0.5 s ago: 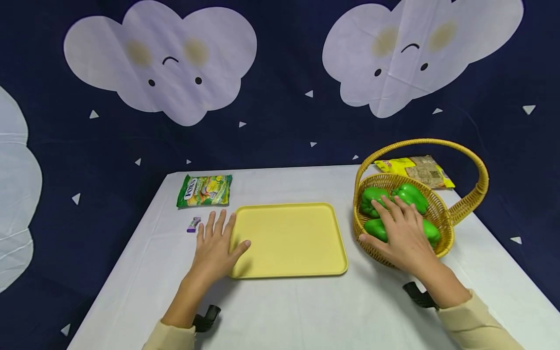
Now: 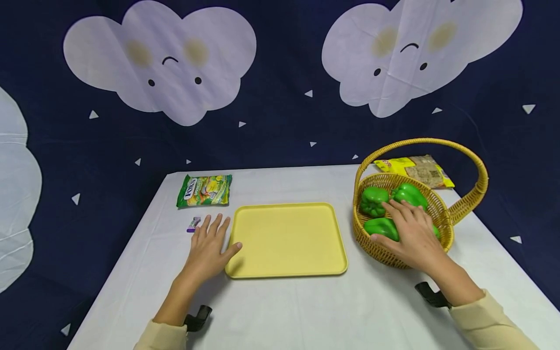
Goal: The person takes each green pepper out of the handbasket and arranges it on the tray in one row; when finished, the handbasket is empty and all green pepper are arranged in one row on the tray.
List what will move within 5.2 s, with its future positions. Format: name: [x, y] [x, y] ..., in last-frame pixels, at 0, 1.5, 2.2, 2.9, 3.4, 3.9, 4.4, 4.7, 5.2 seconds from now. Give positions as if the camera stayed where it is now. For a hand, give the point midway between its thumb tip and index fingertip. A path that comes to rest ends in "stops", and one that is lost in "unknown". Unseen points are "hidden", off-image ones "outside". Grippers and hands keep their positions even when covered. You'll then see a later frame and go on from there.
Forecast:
green bell pepper: [382, 229] [382, 229] [382, 229] [384, 231] [385, 229] [386, 222] [370, 216] [356, 215] [327, 220]
left hand: [235, 231] [231, 246] stops
right hand: [378, 220] [387, 228] [389, 230] [390, 232] [390, 229] [391, 218] [376, 212] [360, 210] [330, 216]

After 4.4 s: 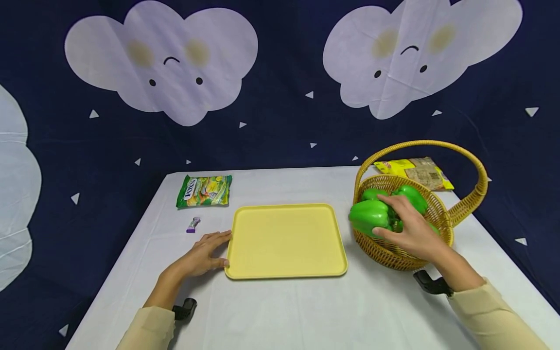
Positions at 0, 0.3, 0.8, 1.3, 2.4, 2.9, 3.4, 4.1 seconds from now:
green bell pepper: [371, 217] [357, 216] [328, 220] [305, 228] [278, 234] [271, 235] [265, 235] [248, 237]
right hand: [377, 213] [360, 211] [330, 217] [302, 225] [274, 231] [271, 231] [265, 231] [248, 235]

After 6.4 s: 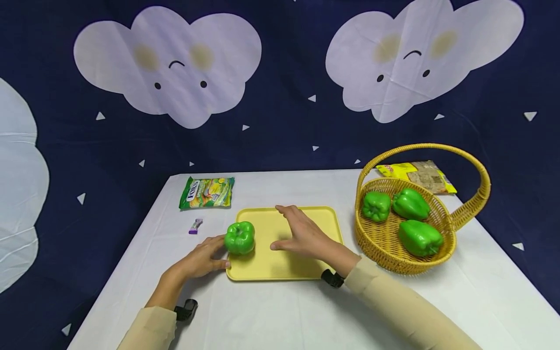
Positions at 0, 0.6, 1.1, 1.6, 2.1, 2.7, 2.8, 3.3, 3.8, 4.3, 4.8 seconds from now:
right hand: [274, 226] [322, 214] [364, 205] [380, 202] [383, 191] [377, 194] [376, 196] [374, 200] [373, 201] [371, 204] [372, 207]

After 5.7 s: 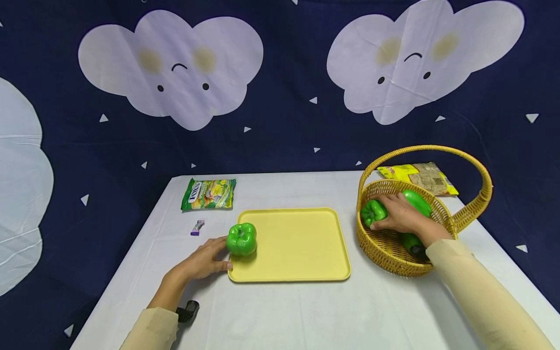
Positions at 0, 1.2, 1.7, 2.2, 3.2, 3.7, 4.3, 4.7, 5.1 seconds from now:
green bell pepper: [374, 213] [383, 202] [375, 209] [351, 224] [315, 233] [300, 235] [287, 237] [285, 238] [278, 237]
right hand: [372, 212] [380, 200] [372, 206] [350, 222] [312, 232] [298, 233] [287, 233] [286, 234] [280, 234]

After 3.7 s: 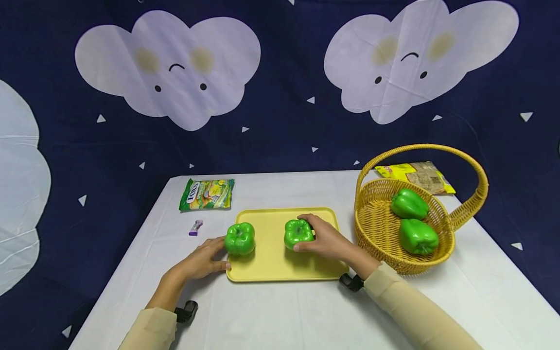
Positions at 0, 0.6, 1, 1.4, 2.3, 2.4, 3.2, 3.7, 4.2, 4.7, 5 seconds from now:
green bell pepper: [298, 234] [285, 236] [283, 237] [277, 236] [269, 237] stops
right hand: [296, 232] [285, 232] [284, 234] [278, 233] [270, 233] [271, 233] [289, 222] [313, 209] [338, 203] [366, 203] [382, 205]

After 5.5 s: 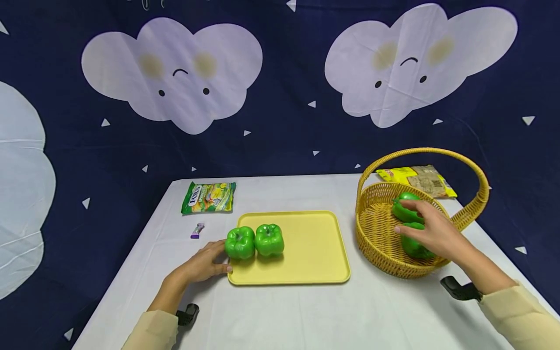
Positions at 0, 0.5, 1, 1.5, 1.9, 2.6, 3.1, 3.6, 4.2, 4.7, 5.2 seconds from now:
green bell pepper: [417, 241] [417, 241] [416, 240] [415, 239] [410, 237] [398, 236] [394, 236] [395, 236] [399, 225] [395, 218] [379, 217]
right hand: [399, 215] [405, 226] [408, 232] [409, 235] [408, 237] [401, 233] [395, 232] [396, 232] [402, 222] [400, 215] [386, 215]

